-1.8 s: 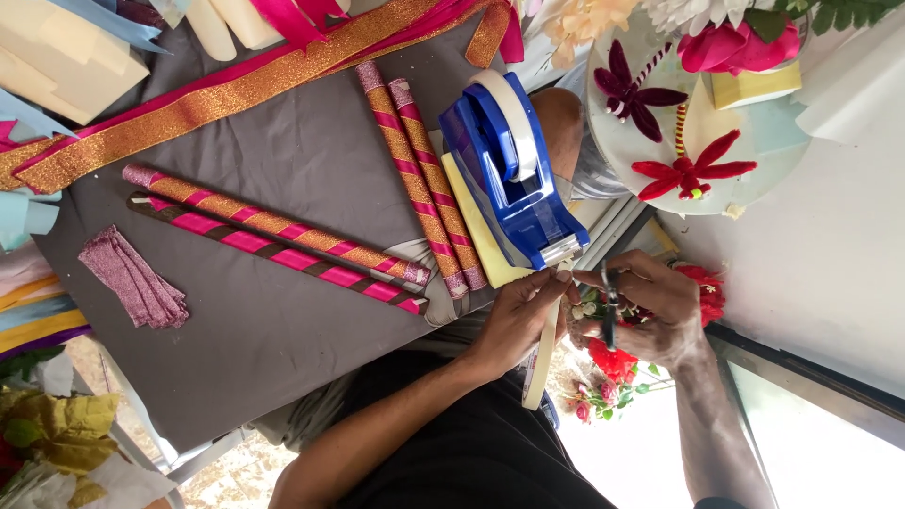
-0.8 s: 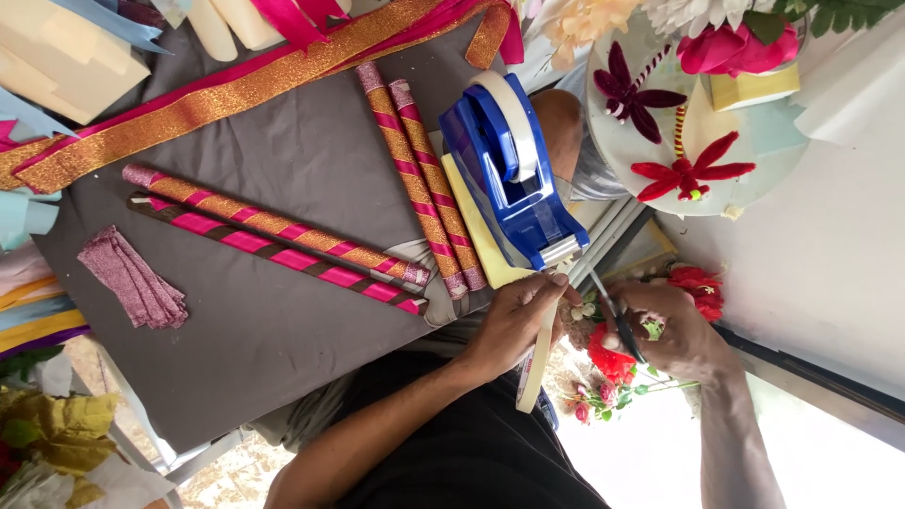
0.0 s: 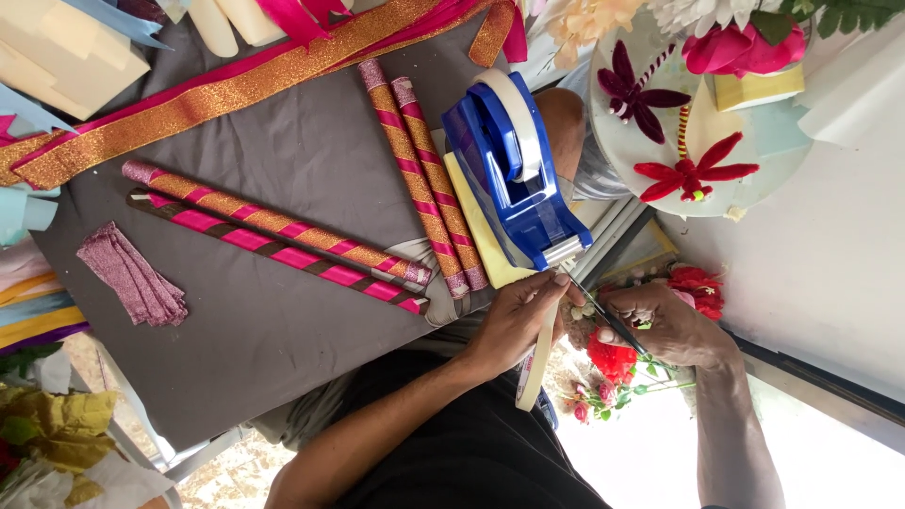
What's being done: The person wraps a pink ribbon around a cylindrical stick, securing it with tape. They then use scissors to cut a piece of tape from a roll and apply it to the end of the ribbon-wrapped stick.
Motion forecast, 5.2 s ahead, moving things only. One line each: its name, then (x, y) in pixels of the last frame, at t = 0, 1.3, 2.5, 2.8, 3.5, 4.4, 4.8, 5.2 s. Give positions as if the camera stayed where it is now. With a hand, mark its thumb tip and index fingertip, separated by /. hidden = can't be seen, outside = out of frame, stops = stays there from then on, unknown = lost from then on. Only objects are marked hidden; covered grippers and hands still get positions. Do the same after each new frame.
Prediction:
black-handled scissors: (601, 311) (626, 304) (609, 315) (601, 316) (594, 311) (603, 320) (623, 303) (582, 295)
right hand: (589, 323)/(612, 338) (606, 343)/(599, 317) (594, 346)/(598, 334) (597, 340)/(607, 350) (584, 326)/(604, 340) (597, 339)/(611, 354) (601, 340)/(601, 329) (562, 329)/(576, 296)

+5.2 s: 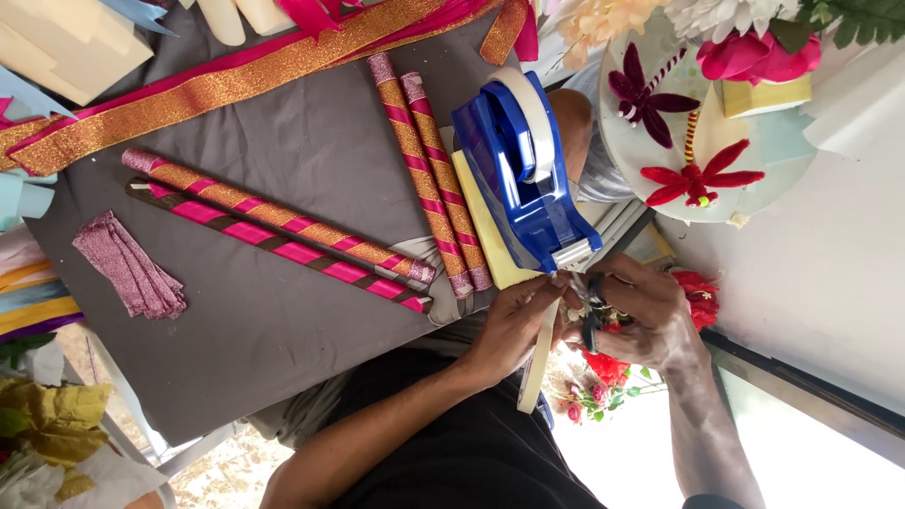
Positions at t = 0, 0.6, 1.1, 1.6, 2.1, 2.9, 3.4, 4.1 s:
black-handled scissors: (587, 298) (587, 304) (601, 324) (592, 317) (592, 317) (625, 320) (571, 300) (590, 327)
left hand: (563, 274)/(582, 295) (557, 286)/(575, 304) (556, 285)/(577, 307) (555, 286)/(577, 308) (556, 286)/(577, 310) (552, 281)/(576, 302) (555, 288)/(569, 308) (550, 285)/(570, 310)
right hand: (567, 333)/(581, 300) (560, 333)/(582, 303) (595, 349)/(602, 362) (585, 334)/(601, 349) (591, 336)/(608, 349) (599, 363)/(586, 310) (561, 337)/(581, 302) (584, 354)/(592, 362)

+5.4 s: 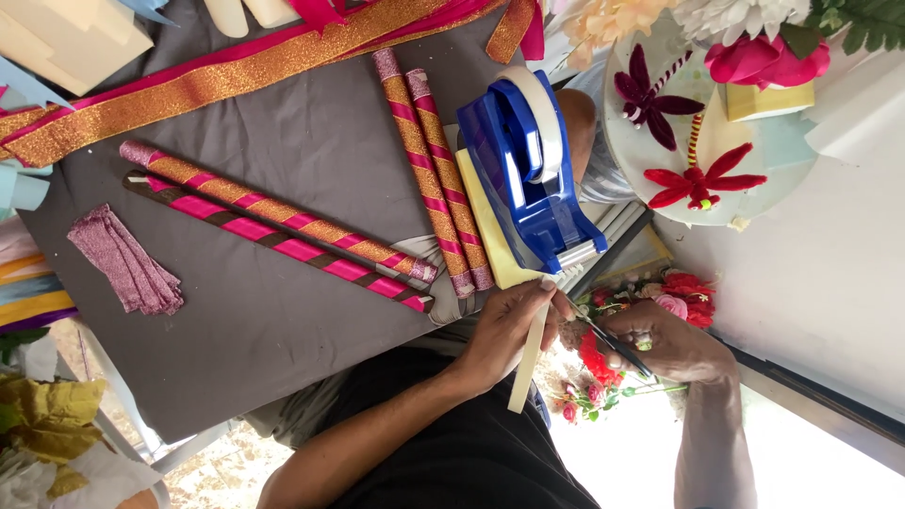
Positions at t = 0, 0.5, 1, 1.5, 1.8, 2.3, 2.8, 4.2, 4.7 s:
black-handled scissors: (604, 334) (597, 314) (565, 298) (591, 335) (584, 328) (581, 321) (581, 321) (561, 303) (590, 333)
right hand: (597, 350)/(608, 365) (572, 360)/(572, 305) (554, 331)/(574, 301) (585, 364)/(589, 359) (570, 354)/(587, 364) (569, 342)/(585, 354) (571, 344)/(592, 357) (552, 337)/(566, 303) (580, 366)/(588, 358)

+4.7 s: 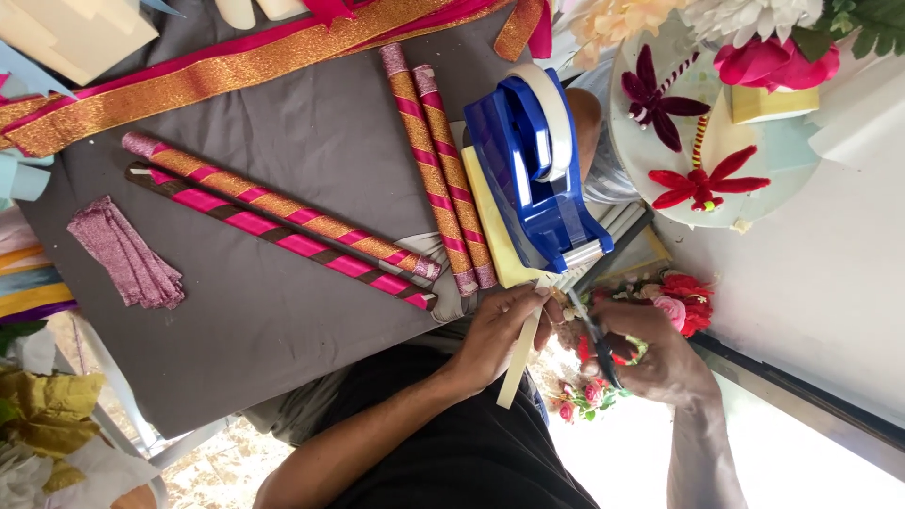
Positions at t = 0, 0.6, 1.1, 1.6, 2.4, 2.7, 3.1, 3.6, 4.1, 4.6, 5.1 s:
black-handled scissors: (594, 334) (581, 326) (578, 324) (595, 340) (558, 305) (555, 304) (585, 338) (575, 328) (572, 328) (573, 327) (583, 357)
cream tape roll: (519, 356) (520, 357) (521, 358) (519, 354) (517, 354) (513, 356) (514, 355) (515, 355) (514, 355) (514, 356) (484, 396)
left hand: (547, 288)/(563, 313) (548, 289)/(565, 317) (549, 290)/(565, 317) (543, 286)/(562, 308) (546, 288)/(552, 319) (543, 287)/(545, 331) (542, 287)/(553, 321) (540, 288)/(556, 317) (541, 288)/(555, 316) (541, 290)/(555, 317) (518, 332)/(522, 375)
right hand: (583, 366)/(591, 359) (566, 346)/(590, 360) (567, 345)/(586, 361) (588, 363)/(595, 371) (543, 342)/(563, 306) (545, 335)/(570, 309) (566, 371)/(582, 360) (565, 353)/(581, 367) (559, 351)/(582, 367) (562, 351)/(584, 368) (577, 375)/(585, 376)

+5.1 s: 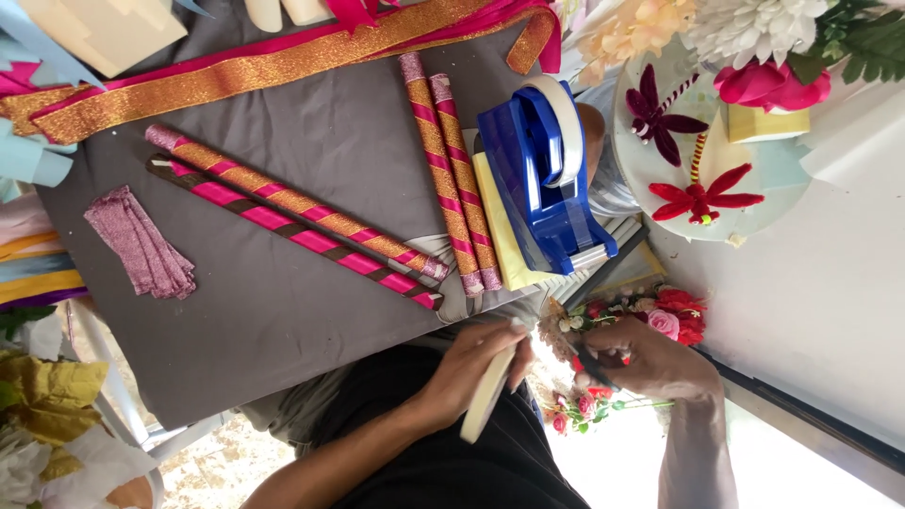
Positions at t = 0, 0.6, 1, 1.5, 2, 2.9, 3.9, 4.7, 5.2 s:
black-handled scissors: (584, 356) (351, 334) (309, 337) (212, 415) stops
cream tape roll: (488, 390) (329, 445) (281, 430) (276, 405) (250, 404) (201, 345) (193, 356) stops
dark stick wrapped in pink ribbon: (294, 233) (294, 233) (294, 233) (294, 233) (294, 233) (307, 234) (267, 414) (238, 422) (279, 446)
orange glitter ribbon: (266, 68) (266, 68) (266, 68) (266, 68) (266, 68) (266, 68) (286, 62) (82, 327) (255, 325)
left hand: (522, 328)/(525, 370) (301, 380)/(331, 396) (219, 383)/(267, 392) (212, 386)/(255, 343) (229, 430)/(220, 341) (237, 321)/(131, 313) (202, 309)/(240, 314) (143, 281)/(228, 286) (204, 275)/(234, 352)
right hand: (577, 375)/(584, 377) (378, 349)/(403, 333) (347, 350)/(373, 327) (274, 484)/(272, 462) (256, 481)/(258, 458) (328, 255)/(346, 242) (268, 90)/(252, 50) (133, 286)/(145, 301) (314, 310)/(317, 319)

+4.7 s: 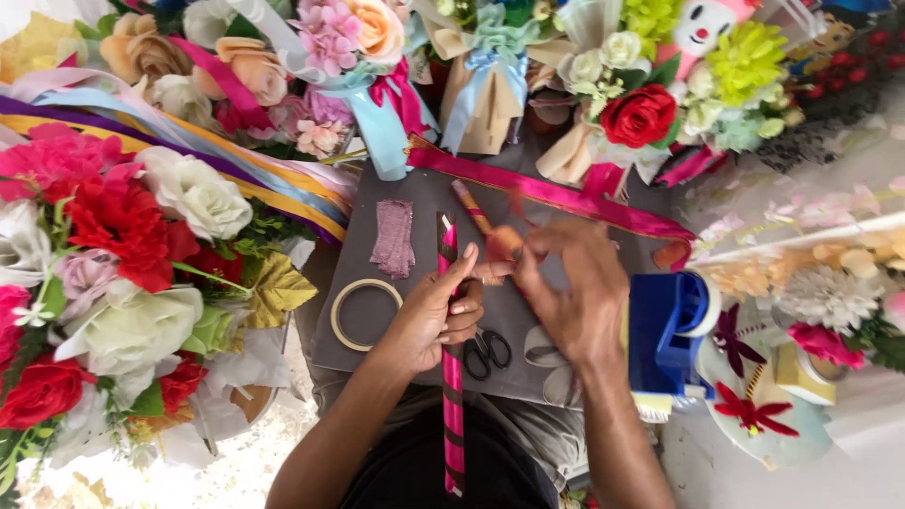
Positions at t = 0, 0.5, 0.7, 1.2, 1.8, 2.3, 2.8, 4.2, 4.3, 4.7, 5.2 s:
dark stick wrapped in pink ribbon: (451, 356) (481, 386) (467, 366) (503, 396) (501, 377) (520, 378) (500, 387) (506, 394) (507, 391) (500, 384) (507, 392)
orange glitter ribbon: (506, 243) (556, 295) (534, 309) (590, 364) (615, 348) (590, 345) (585, 387) (569, 413) (572, 418) (570, 410) (565, 402)
left hand: (475, 244)/(500, 273) (514, 258)/(489, 308) (498, 272)/(478, 296) (565, 379)/(559, 396) (517, 302)/(532, 344) (593, 352)/(573, 338) (557, 376)/(553, 361) (524, 288)/(537, 342) (529, 297)/(543, 341) (543, 318)/(554, 330) (553, 326)/(564, 341)
right hand: (524, 240)/(527, 249) (573, 305)/(579, 309) (547, 372)/(557, 370) (594, 364)/(552, 355) (604, 334)/(606, 332) (571, 327)/(577, 339) (564, 392)/(558, 368) (570, 347)/(578, 344) (566, 338)/(572, 334) (566, 324)/(577, 318) (562, 318)/(573, 319)

